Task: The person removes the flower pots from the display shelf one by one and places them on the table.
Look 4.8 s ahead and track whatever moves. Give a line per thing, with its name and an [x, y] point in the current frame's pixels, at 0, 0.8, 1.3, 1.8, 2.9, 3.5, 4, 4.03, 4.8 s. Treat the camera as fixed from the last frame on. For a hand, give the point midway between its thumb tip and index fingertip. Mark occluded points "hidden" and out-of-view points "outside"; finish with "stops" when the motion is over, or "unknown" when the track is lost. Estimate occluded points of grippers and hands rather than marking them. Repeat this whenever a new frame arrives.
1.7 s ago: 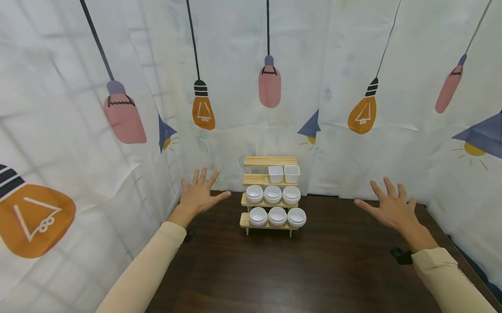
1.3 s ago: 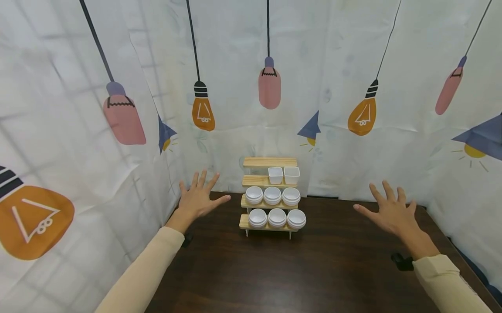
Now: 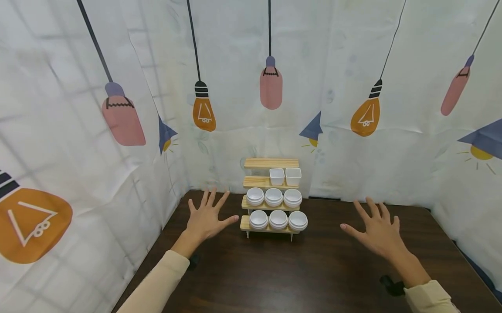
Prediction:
right hand: [344, 213] [329, 218] [320, 214] [311, 203] [296, 179] [290, 173] [287, 171] stops

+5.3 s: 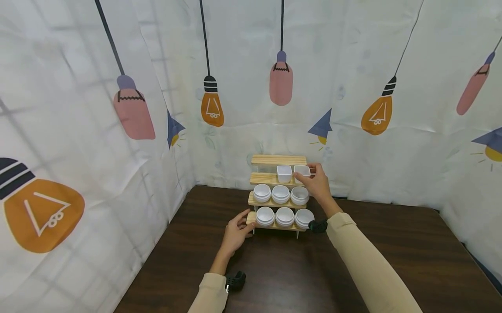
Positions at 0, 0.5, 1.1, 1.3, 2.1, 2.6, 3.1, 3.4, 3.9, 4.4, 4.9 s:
small square white flower pot: [302, 173] [305, 174] [307, 175] [309, 177] [320, 183] [328, 187] [335, 194] [338, 198] [337, 204] stops
right hand: [295, 170] [297, 171] [300, 172] [301, 173] [314, 179] [322, 184] [330, 191] [333, 195] [333, 201] [331, 204] [330, 204]

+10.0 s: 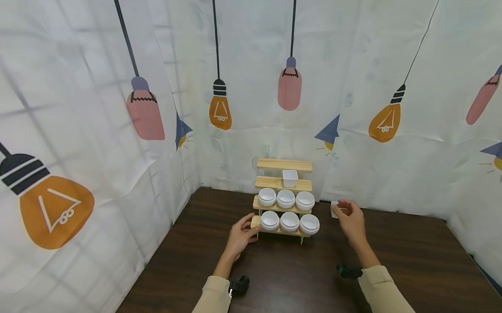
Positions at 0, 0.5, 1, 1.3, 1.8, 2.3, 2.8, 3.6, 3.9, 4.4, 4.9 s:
right hand: [330, 204] [316, 193] [298, 185] [293, 182] [290, 177] [286, 176] stops

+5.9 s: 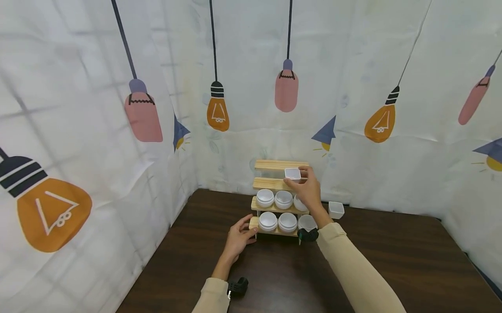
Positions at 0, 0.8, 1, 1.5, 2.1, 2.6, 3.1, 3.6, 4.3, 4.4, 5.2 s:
small square white flower pot: [293, 177] [300, 179] [303, 180] [307, 184] [313, 189] [317, 192] [322, 196] [328, 201] [334, 209] [336, 210] [347, 219]
right hand: [285, 174] [293, 177] [295, 178] [300, 182] [305, 188] [310, 191] [316, 194] [321, 200] [329, 208] [330, 209] [342, 218]

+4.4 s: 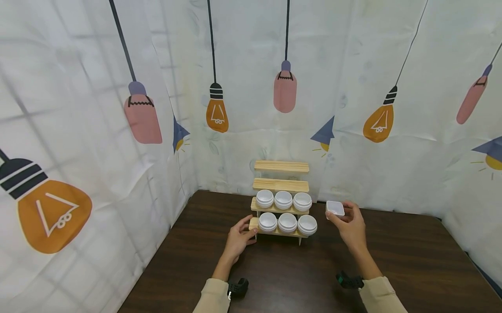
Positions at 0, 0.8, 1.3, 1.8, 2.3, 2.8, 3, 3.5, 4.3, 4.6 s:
small square white flower pot: [335, 210] [347, 219] [351, 221] [353, 220] [357, 218] [355, 216] [355, 215] stops
right hand: [330, 209] [342, 218] [346, 220] [350, 219] [353, 217] [352, 216] [352, 215] [350, 214] stops

